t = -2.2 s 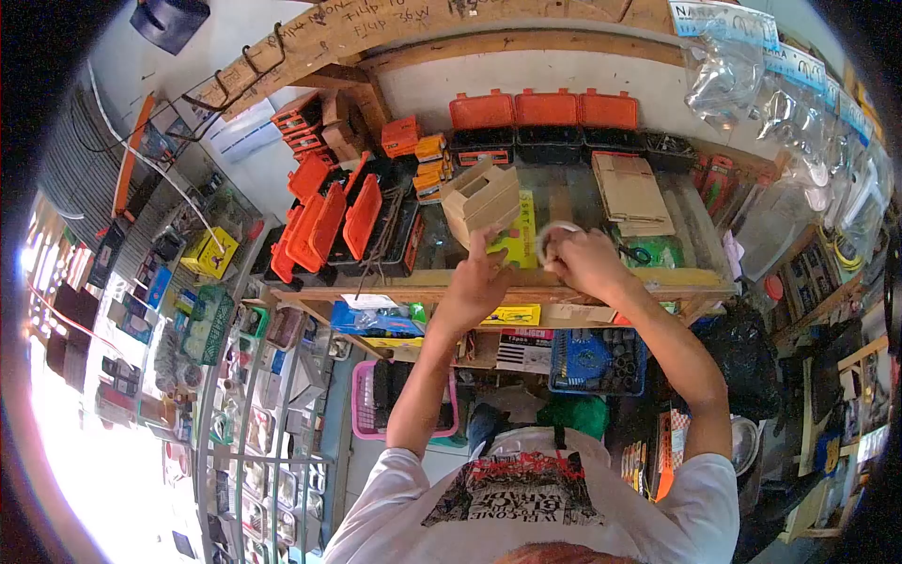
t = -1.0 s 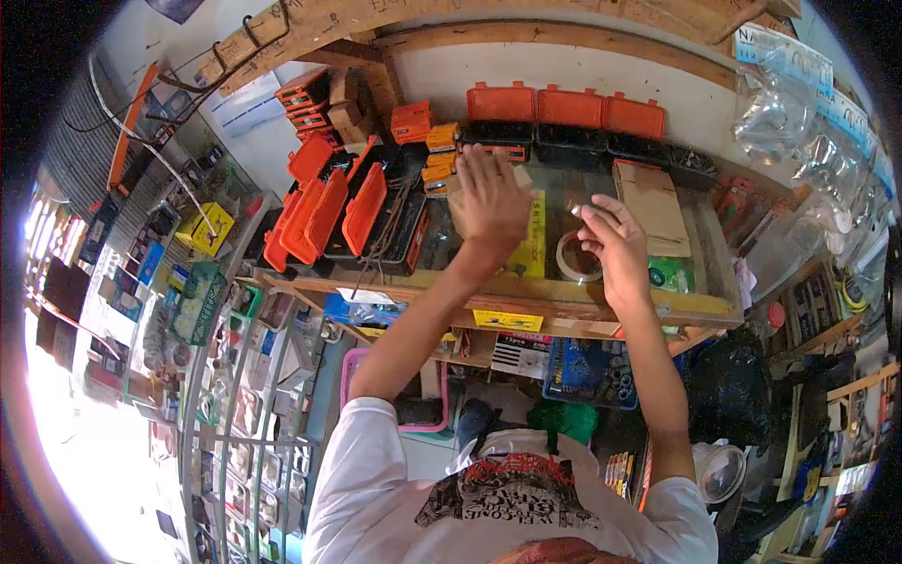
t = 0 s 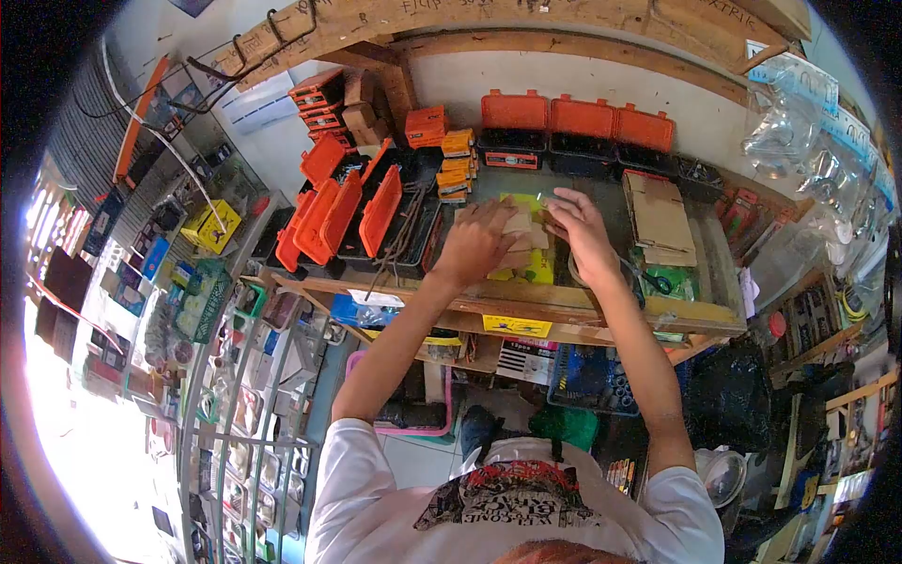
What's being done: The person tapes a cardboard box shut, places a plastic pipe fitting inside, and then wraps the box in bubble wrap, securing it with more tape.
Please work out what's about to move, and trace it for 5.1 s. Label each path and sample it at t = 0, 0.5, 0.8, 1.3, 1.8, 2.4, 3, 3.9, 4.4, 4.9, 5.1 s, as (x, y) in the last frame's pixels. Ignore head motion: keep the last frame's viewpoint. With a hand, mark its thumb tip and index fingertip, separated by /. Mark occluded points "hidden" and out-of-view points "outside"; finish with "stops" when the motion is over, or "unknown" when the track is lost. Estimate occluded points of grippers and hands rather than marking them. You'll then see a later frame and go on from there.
strip of clear tape: (543, 202) (543, 205) (543, 203) (536, 217) (531, 220) (532, 218) (538, 219) (544, 227) hidden hidden hidden
left hand: (517, 237)/(516, 206) (518, 248)/(523, 226) (521, 248)/(524, 222) (519, 246)/(520, 224) (518, 248)/(521, 218) (516, 248)/(527, 220) (518, 247)/(525, 221) (518, 248)/(524, 221) (519, 247)/(527, 220) (516, 245)/(519, 208) (519, 246)/(524, 214)
right hand: (553, 206)/(553, 194) (553, 205)/(557, 187) (551, 203)/(557, 185) (576, 207)/(562, 200) (571, 201)/(550, 206) (565, 191)/(549, 202) (543, 216)/(550, 216) (547, 233)/(550, 225) (550, 236)/(548, 235) (535, 215)/(538, 199) (539, 216)/(541, 200)

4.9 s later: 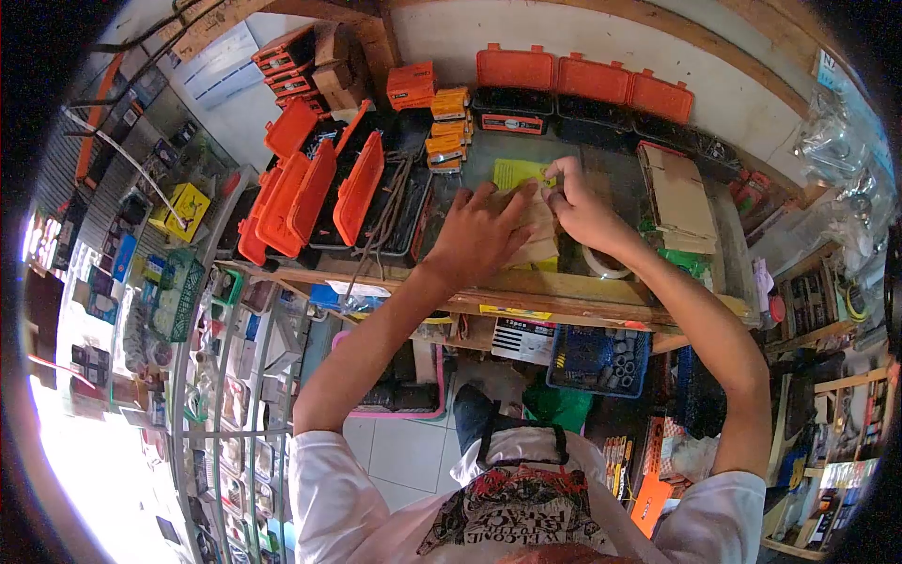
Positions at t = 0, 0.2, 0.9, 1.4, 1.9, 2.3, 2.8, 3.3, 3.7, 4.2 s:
small cardboard box: (533, 226) (535, 225) (533, 222) (534, 225) (524, 214) (552, 213) (561, 217) (553, 207) stops
roll of clear tape: (606, 258) (606, 258) (606, 258) (606, 258) (613, 253) (660, 249) (678, 304) (680, 316) (640, 323) (601, 338)
left hand: (525, 228)/(529, 184) (529, 230)/(536, 192) (529, 230)/(540, 201) (529, 236)/(541, 194) (548, 198)/(517, 171) (539, 190)/(526, 175) (558, 199)/(536, 164) (668, 318)/(660, 263) (615, 310)/(611, 308) (569, 333)/(562, 329)
right hand: (546, 192)/(550, 173) (550, 192)/(553, 174) (563, 178)/(557, 167) (564, 202)/(569, 172) (606, 281)/(612, 262) (673, 290)/(675, 275) (690, 348)/(694, 331) (672, 363)/(684, 347) (630, 376)/(643, 360) (603, 389)/(605, 373)

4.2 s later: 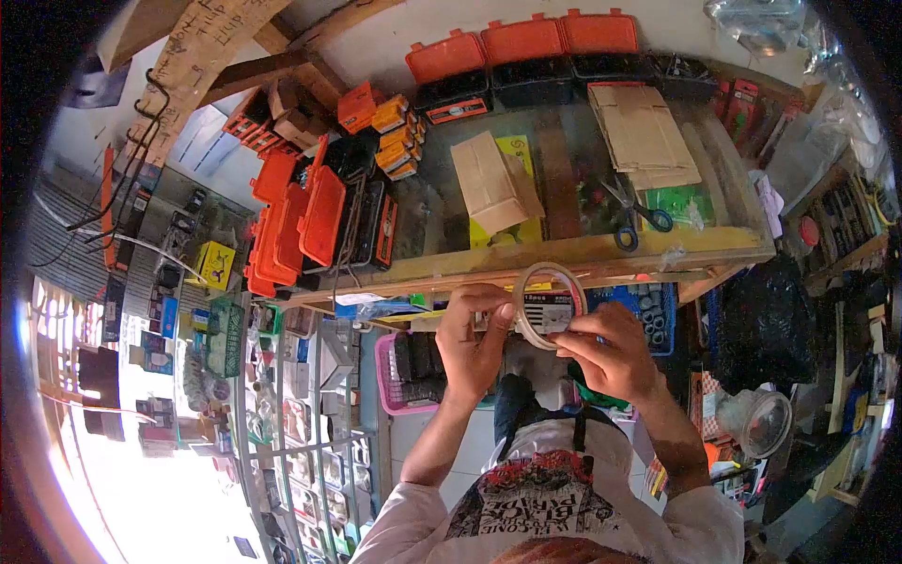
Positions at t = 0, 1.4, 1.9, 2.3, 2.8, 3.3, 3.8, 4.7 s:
roll of clear tape: (548, 305) (538, 456) (522, 461) (518, 465) (528, 456) (538, 438) (458, 249) (534, 211)
dark-handled scissors: (633, 214) (633, 214) (622, 214) (627, 213) (636, 200) (620, 321) (582, 320) (721, 230)
left hand: (510, 305)/(504, 302) (526, 446)/(522, 433) (519, 456)/(512, 446) (511, 455)/(501, 440) (536, 474)/(517, 432) (535, 466)/(537, 407) (454, 333)/(419, 186) (509, 325)/(549, 52)
right hand: (568, 357)/(558, 341) (599, 390)/(595, 368) (631, 238)/(637, 205) (652, 224)/(649, 214) (662, 225)/(659, 182) (634, 319)/(623, 284) (637, 373)/(630, 274) (754, 306)/(733, 196)

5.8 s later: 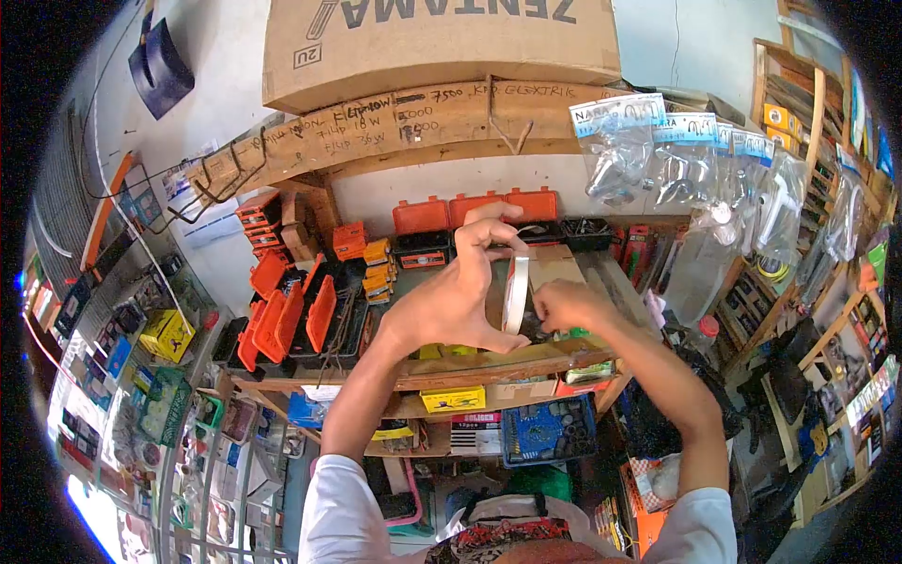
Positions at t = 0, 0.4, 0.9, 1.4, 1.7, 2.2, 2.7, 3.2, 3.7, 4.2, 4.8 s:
roll of clear tape: (516, 293) (520, 295) (537, 330) (540, 315) (530, 282) (512, 318) (507, 321) stops
strip of clear tape: (527, 231) (539, 248) (555, 273) (561, 281) (568, 261) (545, 303) (546, 299) (484, 334) (450, 333) (451, 323) (451, 324)
left hand: (526, 342)/(510, 231) (540, 350)/(468, 243) (555, 378)/(544, 292) (553, 365)/(540, 273) (538, 318)/(524, 227) (516, 340)/(527, 285) (532, 321)/(536, 289) (467, 359)/(472, 331) (435, 357)/(438, 331) (441, 321)/(439, 312) (444, 316)/(438, 309)
right hand: (549, 328)/(550, 321) (527, 319)/(529, 308) (581, 312)/(590, 261) (582, 283)/(599, 285) (584, 261)/(598, 268) (551, 311)/(555, 307) (559, 307)/(561, 296) (493, 345)/(501, 326) (461, 339)/(471, 322) (458, 329)/(473, 329) (453, 330)/(470, 335)

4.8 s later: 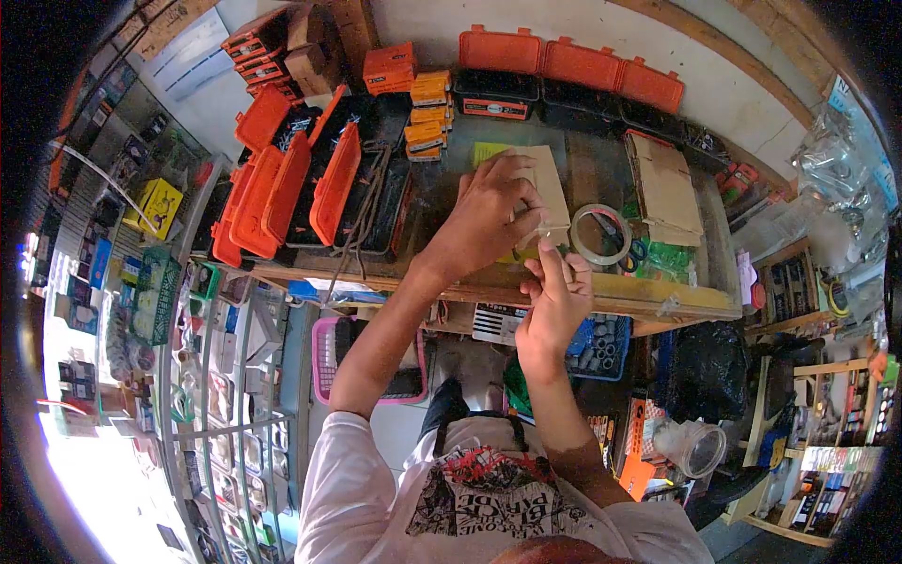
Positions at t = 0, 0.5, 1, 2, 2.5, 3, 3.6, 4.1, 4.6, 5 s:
small cardboard box: (538, 195) (537, 200) (538, 204) (538, 203) (539, 205) (542, 203) (549, 213) (554, 220) (513, 189) (502, 208)
left hand: (536, 218)/(528, 205) (532, 211)/(528, 196) (524, 205)/(527, 201) (538, 224)/(537, 197) (538, 226)/(538, 196) (544, 244)/(542, 226) (547, 245)/(541, 239) (535, 249)/(592, 233) (495, 233)/(463, 188) (511, 270)/(472, 210)
right hand: (548, 247)/(564, 254) (554, 246)/(568, 259) (549, 245)/(566, 254) (550, 248)/(563, 260) (549, 246)/(565, 270) (545, 251)/(570, 253) (613, 352)/(625, 348) (617, 403)/(618, 400) (617, 391)/(614, 389) (608, 352)/(611, 351)

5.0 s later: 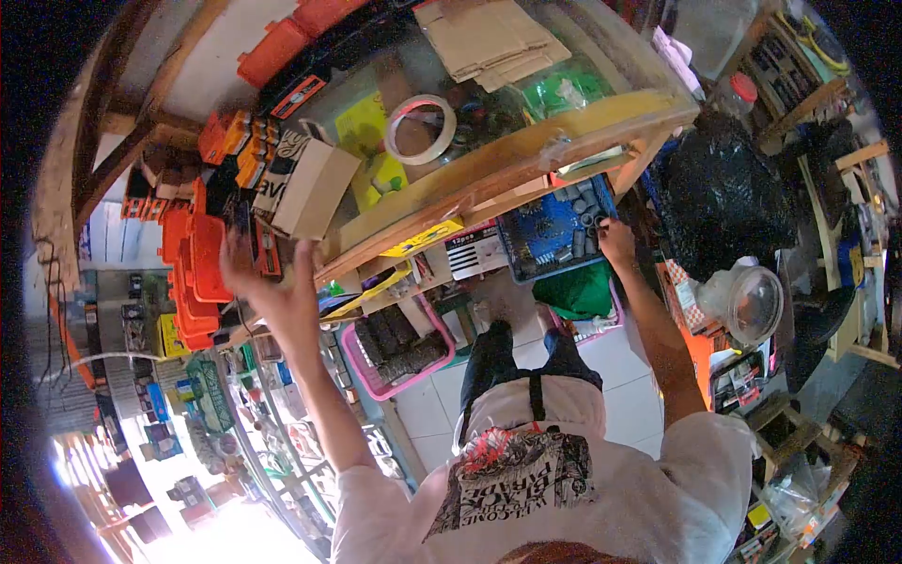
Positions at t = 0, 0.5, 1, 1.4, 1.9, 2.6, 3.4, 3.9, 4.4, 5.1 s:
small cardboard box: (307, 186) (307, 186) (307, 186) (307, 186) (307, 186) (307, 186) (307, 186) (299, 195) (323, 176) (337, 166)
grey plastic pipe fitting: hidden hidden (583, 224) (583, 221) (533, 242) (480, 340) (332, 308) (229, 223) (261, 192) (286, 208)
short grey plastic pipe fitting: (603, 226) (596, 223) (600, 223) (600, 221) (589, 230) (525, 324) (327, 261) (229, 191) hidden hidden
left hand: (312, 242)/(242, 229) (560, 260)/(559, 254) (577, 237)/(575, 216) (591, 234)/(584, 212) (553, 262)/(547, 218) (519, 350)/(491, 296) (354, 291)/(305, 273) (252, 228)/(201, 219) (303, 222)/(265, 226) (316, 225)/(278, 227)
right hand: (598, 227)/(602, 223) (591, 236)/(595, 233) (589, 236)/(589, 237) (604, 221)/(603, 221) (601, 233)/(602, 199) (527, 348)/(546, 310) (341, 338)/(333, 235) (243, 224)/(233, 172) (273, 210)/(281, 153) (261, 185)/(280, 149)

